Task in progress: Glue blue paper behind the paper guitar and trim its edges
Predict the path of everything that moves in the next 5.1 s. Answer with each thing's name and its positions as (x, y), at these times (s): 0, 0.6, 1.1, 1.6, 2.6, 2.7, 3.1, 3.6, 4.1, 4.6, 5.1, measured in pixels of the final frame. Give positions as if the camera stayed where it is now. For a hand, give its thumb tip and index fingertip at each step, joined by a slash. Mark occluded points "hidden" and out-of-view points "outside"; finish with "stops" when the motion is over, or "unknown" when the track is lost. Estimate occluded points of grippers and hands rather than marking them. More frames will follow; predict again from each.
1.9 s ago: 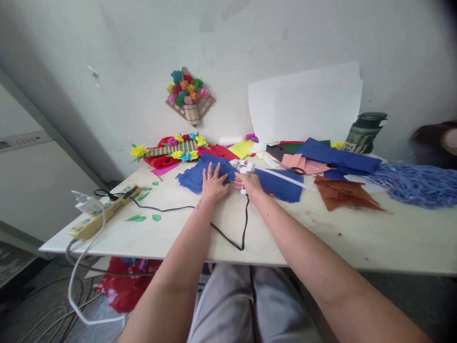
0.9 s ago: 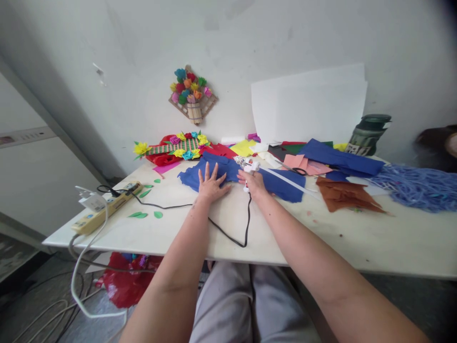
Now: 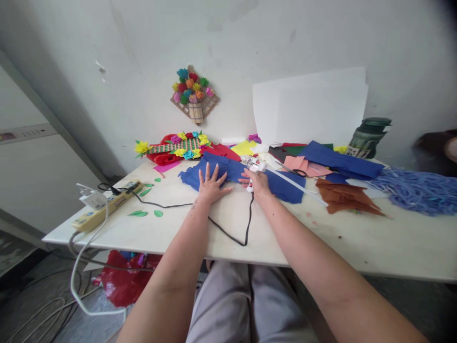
left hand: (232, 188)/(227, 174) (233, 186)/(227, 177) (234, 181)/(230, 166) (236, 187)/(230, 166) (233, 186)/(228, 176) (233, 186)/(228, 176) (231, 183)/(228, 177) (212, 174)/(201, 160) (223, 177)/(205, 164) (224, 177)/(204, 165) (227, 174)/(210, 159)

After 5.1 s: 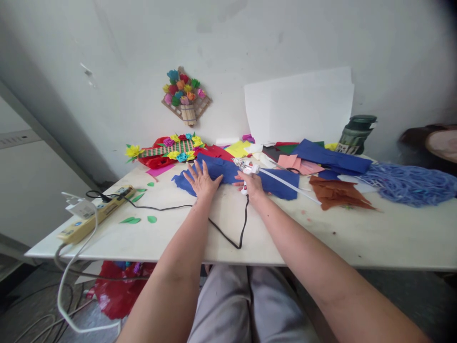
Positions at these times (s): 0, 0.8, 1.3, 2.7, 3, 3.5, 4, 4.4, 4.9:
left hand: (222, 175)/(204, 161) (218, 170)/(195, 164) (233, 189)/(230, 176) (225, 183)/(214, 173) (224, 183)/(213, 173) (231, 185)/(227, 173) (232, 186)/(229, 173) (230, 187)/(227, 173) (222, 193)/(221, 178)

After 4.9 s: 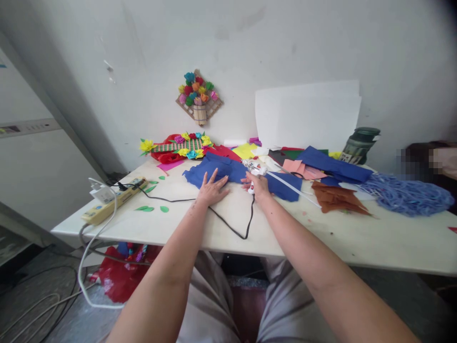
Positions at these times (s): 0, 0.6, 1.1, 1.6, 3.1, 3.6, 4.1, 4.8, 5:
blue paper with green paper guitar: (238, 173) (238, 173) (238, 173) (238, 173) (237, 172) (238, 166) (235, 167) (172, 146) (175, 142)
white hot glue gun: (256, 170) (256, 169) (256, 170) (257, 169) (268, 166) (265, 165) (265, 164) (271, 164) (262, 168)
left hand: (229, 190)/(229, 177) (230, 189)/(230, 175) (233, 187)/(232, 174) (236, 185)/(234, 172) (232, 173)/(231, 175) (237, 167)/(234, 169) (237, 168)/(233, 169) (192, 153)/(183, 155) (189, 146)/(182, 149)
right hand: (246, 172)/(246, 176) (246, 173)/(246, 176) (246, 173)/(246, 176) (246, 173)/(246, 176) (255, 170)/(255, 169) (256, 170)/(256, 170) (253, 167)/(250, 170) (264, 169)/(268, 172) (262, 177)/(265, 175)

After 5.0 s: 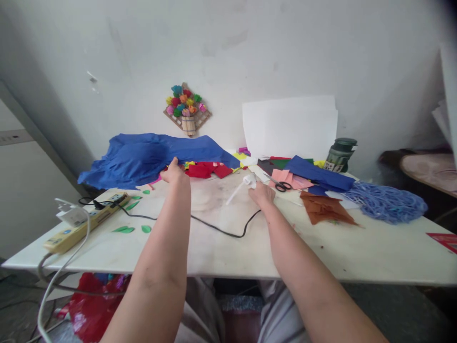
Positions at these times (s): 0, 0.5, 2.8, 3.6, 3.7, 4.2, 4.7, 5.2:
blue paper with green paper guitar: (160, 155) (192, 143) (242, 158) (235, 183) (235, 181) (229, 181) (231, 185) (231, 186)
white hot glue gun: (251, 181) (208, 184) (163, 193) stops
left hand: (176, 159)/(167, 163) (190, 146)/(184, 146) (206, 197)/(203, 192) unknown
right hand: (252, 189)/(255, 187) (215, 192)/(210, 182) (244, 161)/(240, 160) (241, 184)/(237, 179) (241, 183)/(237, 179) (232, 180)/(230, 179) (267, 179)/(267, 177) (277, 183)/(277, 183)

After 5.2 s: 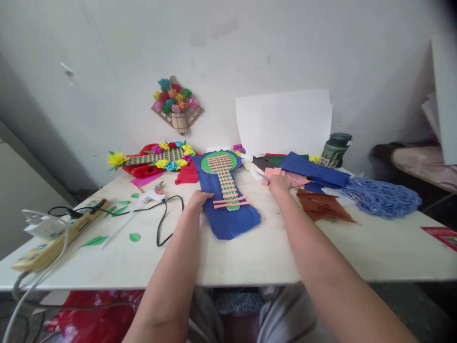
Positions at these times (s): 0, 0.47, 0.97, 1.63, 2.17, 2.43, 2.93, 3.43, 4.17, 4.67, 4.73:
blue paper with green paper guitar: (226, 186) (222, 186) (222, 186) (223, 186) (221, 181) (225, 169) (239, 167) stops
black-handled scissors: (269, 179) (264, 171) (237, 179) (234, 179) (235, 176) (240, 167) (249, 168) (243, 172) (228, 182) stops
left hand: (216, 195)/(213, 192) (211, 192)/(209, 188) (219, 191)/(216, 185) (222, 192)/(215, 181) (218, 183)/(213, 176) (183, 176)/(206, 177) (208, 183)/(210, 182) (209, 192)/(205, 182) (210, 190)/(204, 181) unknown
right hand: (273, 181)/(272, 181) (263, 176)/(266, 176) (232, 183)/(236, 181) (229, 185)/(231, 180) (230, 183)/(234, 175) (231, 173)/(238, 168) (241, 174)/(248, 169) (238, 175)/(238, 174) (225, 183)/(226, 186) stops

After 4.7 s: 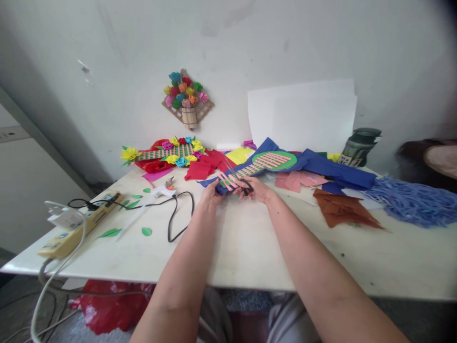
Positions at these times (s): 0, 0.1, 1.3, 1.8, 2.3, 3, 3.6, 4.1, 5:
black-handled scissors: (240, 183) (240, 183) (251, 192) (240, 191) (236, 190) (235, 191) (229, 190) (228, 190) (224, 190)
right hand: (236, 183)/(236, 185) (236, 183)/(235, 185) (244, 196)/(248, 199) (233, 192)/(236, 196) (231, 194)/(236, 196) (231, 194)/(237, 196) (223, 189)/(228, 196) (222, 192)/(230, 196) (214, 188)/(224, 194)

